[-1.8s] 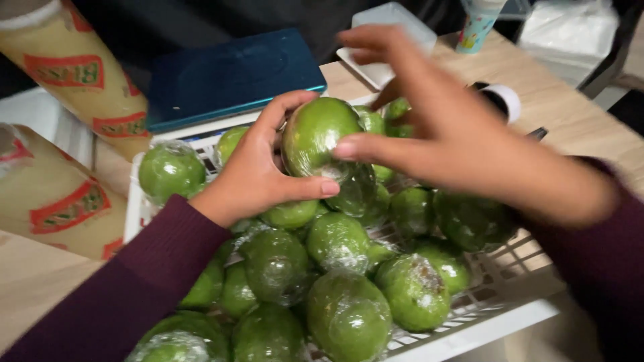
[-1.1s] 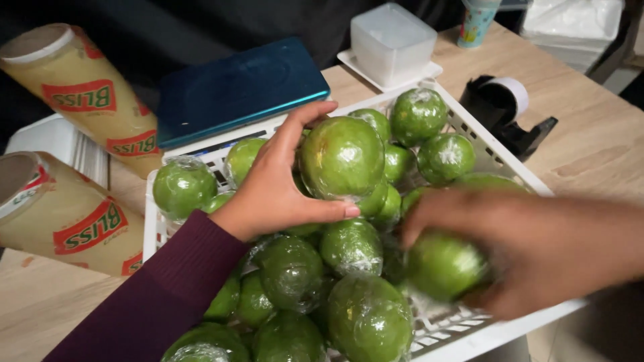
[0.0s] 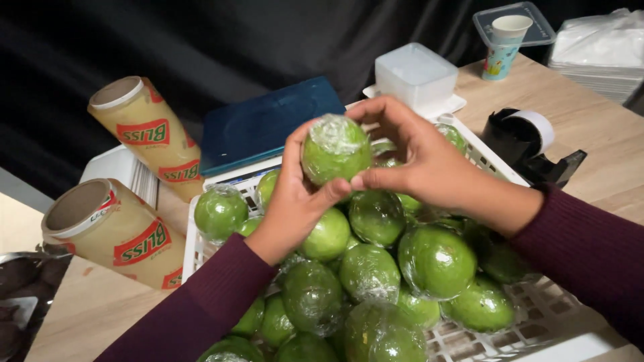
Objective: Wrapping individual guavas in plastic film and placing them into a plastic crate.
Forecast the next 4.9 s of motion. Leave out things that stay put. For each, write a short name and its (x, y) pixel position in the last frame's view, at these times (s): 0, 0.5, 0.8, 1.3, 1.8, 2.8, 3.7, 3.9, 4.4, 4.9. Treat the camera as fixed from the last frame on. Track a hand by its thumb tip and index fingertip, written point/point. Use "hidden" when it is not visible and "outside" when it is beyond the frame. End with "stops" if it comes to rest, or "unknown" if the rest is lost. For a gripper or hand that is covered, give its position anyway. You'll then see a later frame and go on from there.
small round green guava in plastic film: (336, 152) (322, 157) (334, 174) (325, 168) (336, 175) (334, 177) (336, 187) (336, 188) (324, 171) (369, 208)
left hand: (346, 181)/(319, 119) (337, 185)/(320, 127) (358, 213)/(332, 134) (349, 198)/(318, 133) (354, 208)/(337, 135) (353, 209)/(338, 141) (354, 218)/(338, 152) (353, 219)/(338, 154) (349, 202)/(318, 138) (339, 188)/(357, 159)
right hand: (352, 181)/(348, 120) (354, 179)/(335, 130) (357, 152)/(354, 142) (380, 133)/(376, 111) (381, 120)/(375, 112) (383, 115)/(384, 122) (390, 138)/(361, 138) (372, 148)/(361, 148) (371, 157)/(365, 88) (348, 168)/(344, 169)

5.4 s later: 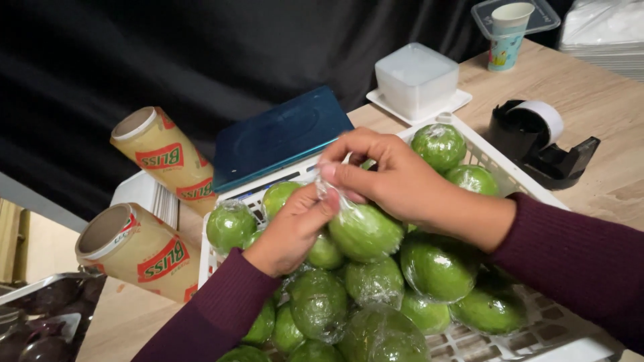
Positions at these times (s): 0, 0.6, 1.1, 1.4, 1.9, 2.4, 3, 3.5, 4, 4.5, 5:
small round green guava in plastic film: (365, 229) (340, 173) (331, 157) (348, 162) (353, 166) (356, 160) (309, 170) (303, 163) (302, 163) (300, 164) (292, 160)
left hand: (335, 188)/(358, 190) (294, 157)/(302, 159) (286, 153)/(288, 167) (316, 183)/(316, 195) (327, 189)/(318, 188) (324, 183)/(307, 172) (297, 184)/(310, 149) (283, 166)/(301, 151) (283, 167)/(302, 154) (281, 167)/(302, 152) (270, 159)/(296, 150)
right hand: (325, 173)/(325, 172) (340, 187)/(319, 142) (337, 190)/(326, 133) (360, 130)/(337, 164) (359, 131)/(335, 167) (364, 126)/(334, 160) (482, 56)/(488, 58) (566, 130)/(579, 141) (583, 125)/(594, 128) (604, 141)/(604, 148) (596, 153)/(601, 158)

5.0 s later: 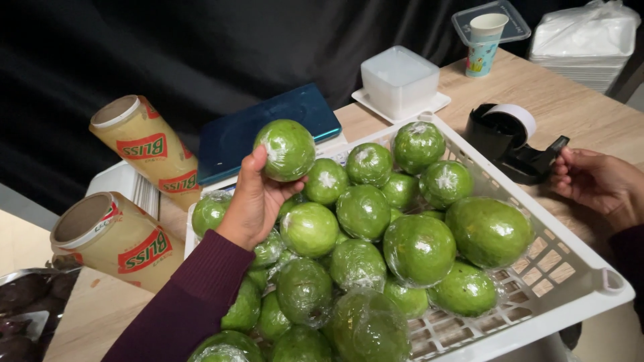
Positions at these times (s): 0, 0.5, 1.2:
strip of clear tape: (558, 154) (480, 164) (293, 188)
left hand: (263, 148)/(288, 141) (271, 148)/(284, 146) (277, 154)/(288, 130)
right hand: (560, 154)/(564, 159) (570, 161)/(574, 174) (313, 184)/(307, 184)

